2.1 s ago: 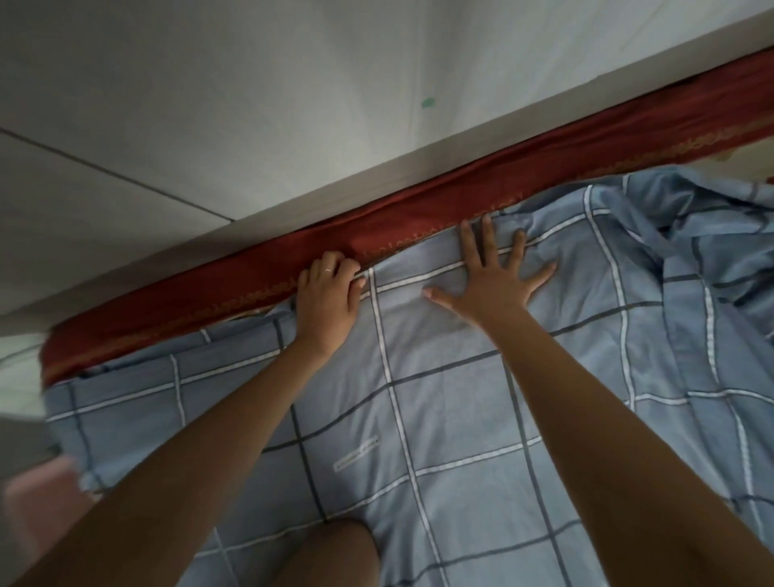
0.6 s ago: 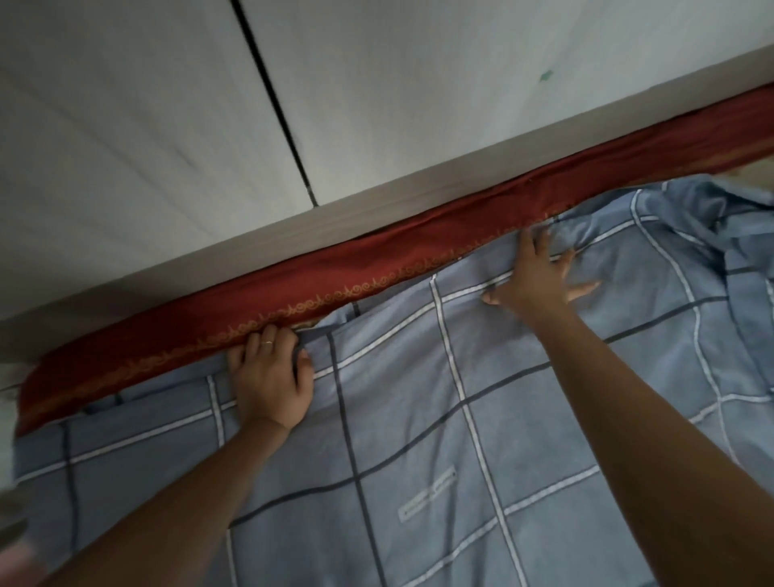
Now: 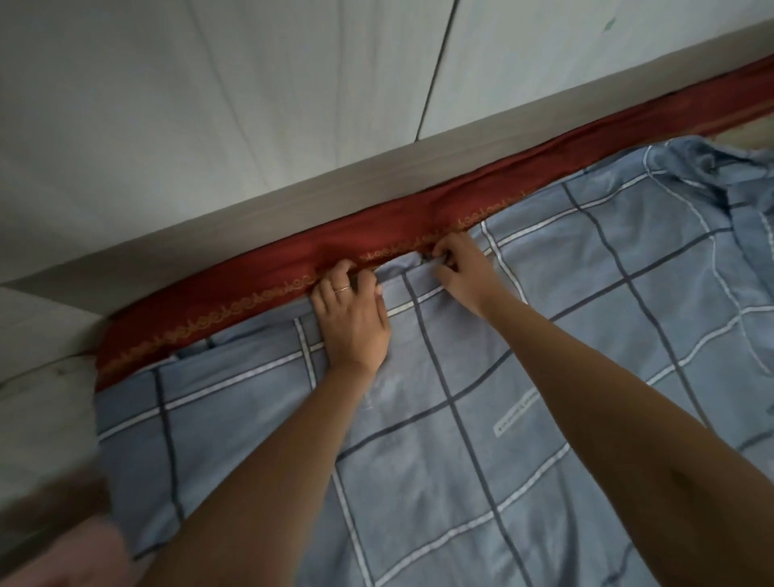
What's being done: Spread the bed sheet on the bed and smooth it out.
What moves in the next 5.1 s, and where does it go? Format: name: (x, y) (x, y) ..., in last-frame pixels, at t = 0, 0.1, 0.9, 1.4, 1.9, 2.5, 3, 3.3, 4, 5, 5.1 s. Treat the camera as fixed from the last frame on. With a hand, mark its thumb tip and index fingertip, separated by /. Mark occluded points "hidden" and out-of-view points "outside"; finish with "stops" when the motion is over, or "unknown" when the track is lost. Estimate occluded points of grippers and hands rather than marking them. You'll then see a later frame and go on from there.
blue-grey grid-patterned bed sheet: (447, 399) (442, 402) (448, 413) (442, 412) (427, 410) (429, 454) (420, 466) (377, 525) (418, 563) (375, 541) (371, 536)
left hand: (370, 289)/(365, 289) (363, 289)/(358, 288) (362, 259)/(362, 272) (358, 250)/(355, 268) (309, 303)/(292, 288) (162, 355)/(150, 362) (97, 469)/(74, 454) (32, 415)/outside (69, 530)/(78, 500) (51, 425)/(23, 456) (49, 421)/(21, 449)
right hand: (438, 266)/(437, 259) (437, 259)/(436, 258) (439, 249)/(433, 247) (430, 236)/(430, 232) (437, 239)/(436, 235) (305, 396)/(333, 335) (298, 406)/(327, 337) (295, 408)/(325, 339) (270, 551)/(262, 447) (271, 326)/(284, 311) (257, 329)/(274, 321)

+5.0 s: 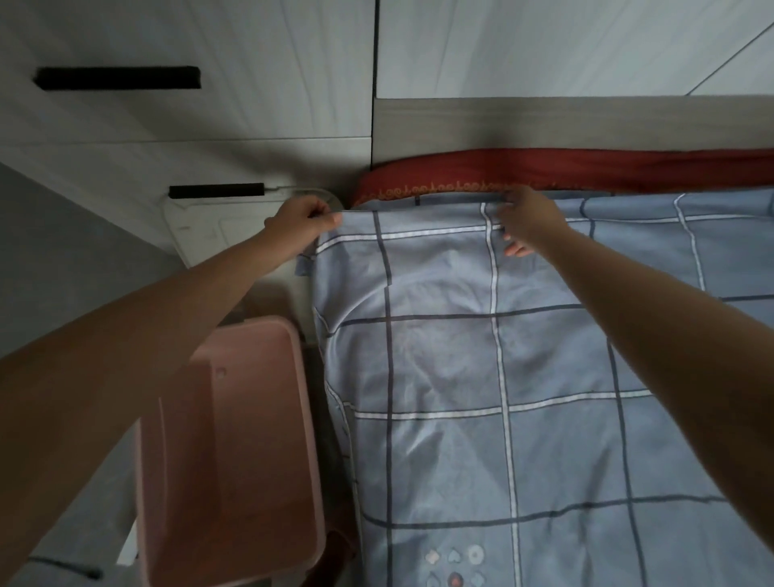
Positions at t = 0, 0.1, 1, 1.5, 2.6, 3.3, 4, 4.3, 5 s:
blue-grey grid-patterned bed sheet: (532, 387) (533, 381) (523, 377) (625, 465) outside outside outside outside outside
left hand: (338, 214)/(326, 224) (337, 212)/(325, 219) (386, 251)/(393, 222) (459, 397)/(479, 356) outside outside outside outside outside
right hand: (498, 208)/(503, 203) (488, 205)/(498, 206) (538, 228)/(564, 209) outside outside outside outside outside outside

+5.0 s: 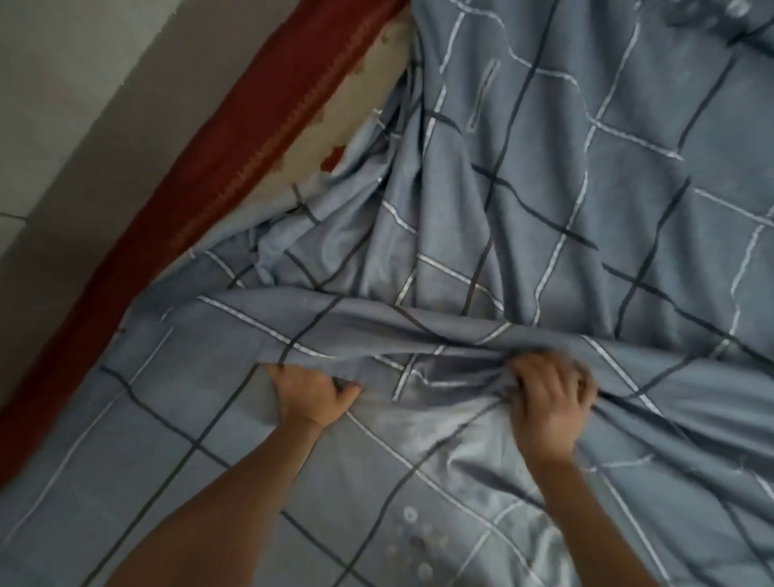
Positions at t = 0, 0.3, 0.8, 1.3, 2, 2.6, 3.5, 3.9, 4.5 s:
blue-grey grid-patterned bed sheet: (460, 327) (438, 335) (430, 320) (365, 355) (347, 346) (364, 309) (350, 253) (339, 244) (294, 326)
left hand: (353, 375)/(325, 362) (354, 373)/(327, 319) (357, 374)/(329, 316) (196, 314)/(179, 279) (213, 272)/(208, 267) (194, 229)/(201, 231) (192, 219)/(188, 228) (192, 217)/(191, 220) (188, 194)/(187, 206)
right hand: (522, 378)/(517, 361) (495, 180)/(498, 187) (371, 208)/(353, 174) (330, 229)/(333, 213) (336, 217)/(336, 214) (358, 228)/(356, 207) (336, 116)/(357, 108) (324, 101)/(341, 90) (224, 206)/(225, 157)

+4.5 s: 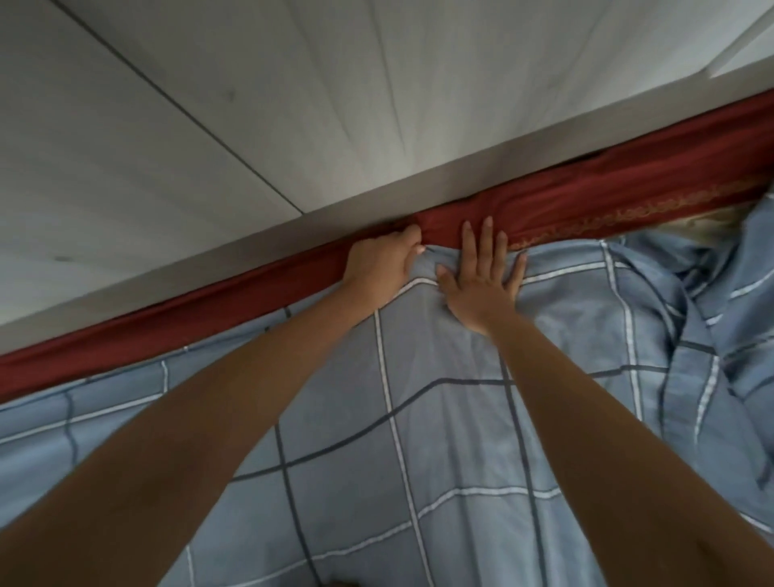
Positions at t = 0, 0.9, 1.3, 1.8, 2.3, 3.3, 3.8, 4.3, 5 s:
blue-grey grid-patterned bed sheet: (435, 418) (383, 457) (359, 455) (362, 473) (597, 517) outside outside outside outside
left hand: (425, 243)/(409, 244) (284, 334)/(252, 342) (267, 317)/(248, 340) (264, 337)/(250, 332) (512, 491)/(517, 408) (689, 346)/(659, 334) outside outside outside
right hand: (440, 264)/(469, 222) (439, 265)/(467, 225) (438, 265)/(467, 224) (424, 323)/(442, 270) outside outside outside outside outside

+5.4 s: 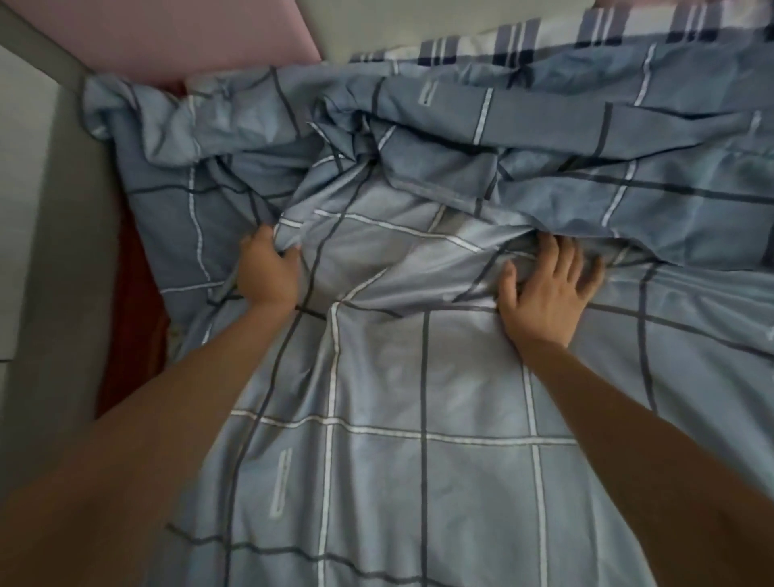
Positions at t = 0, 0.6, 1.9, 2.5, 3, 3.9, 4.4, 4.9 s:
blue-grey grid-patterned bed sheet: (423, 321) (407, 307) (398, 322) (420, 351) (496, 505) outside outside outside
left hand: (293, 238)/(274, 233) (250, 246)/(226, 241) (330, 326)/(316, 276) (331, 326)/(315, 277) (525, 498)/(501, 438) outside outside outside
right hand: (512, 260)/(551, 235) (499, 261)/(536, 237) (421, 233)/(399, 191) (495, 504)/(442, 490) outside outside outside outside

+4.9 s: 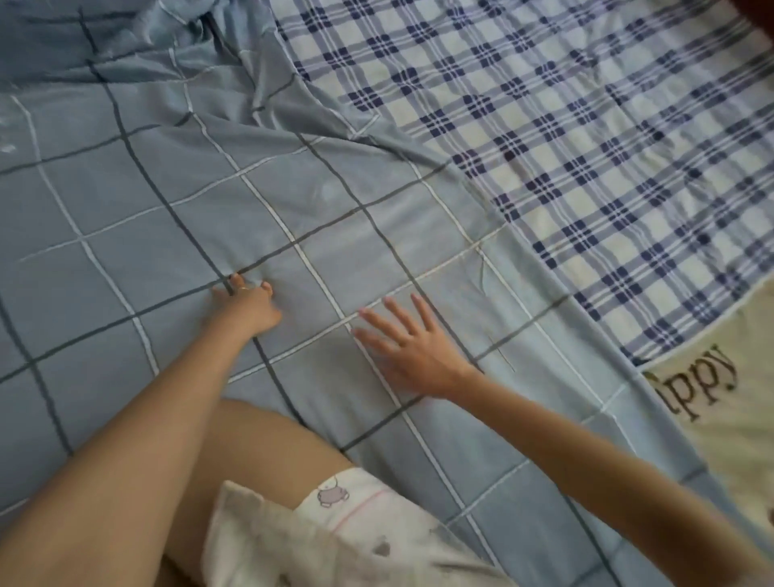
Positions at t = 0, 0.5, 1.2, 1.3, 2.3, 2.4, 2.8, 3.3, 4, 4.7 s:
blue-grey grid-patterned bed sheet: (302, 290) (408, 341) (337, 296) (321, 270) (314, 198) (312, 203) (305, 206) (304, 214) (330, 209) (325, 210)
left hand: (273, 306)/(262, 283) (484, 378)/(481, 342) (336, 237)/(336, 225) (304, 189)/(309, 173) (349, 46)/(335, 25) (339, 75)/(310, 45) (285, 77)/(285, 81) (256, 122)/(249, 99) (358, 56)/(362, 65) (370, 135)/(380, 102)
right hand: (383, 357)/(360, 323) (514, 447)/(496, 402) (429, 223)/(458, 200) (429, 208)/(455, 184) (425, 200)/(449, 182) (425, 200)/(449, 182) (425, 197)/(447, 181) (425, 199)/(449, 180) (425, 200)/(447, 177) (425, 200)/(447, 174)

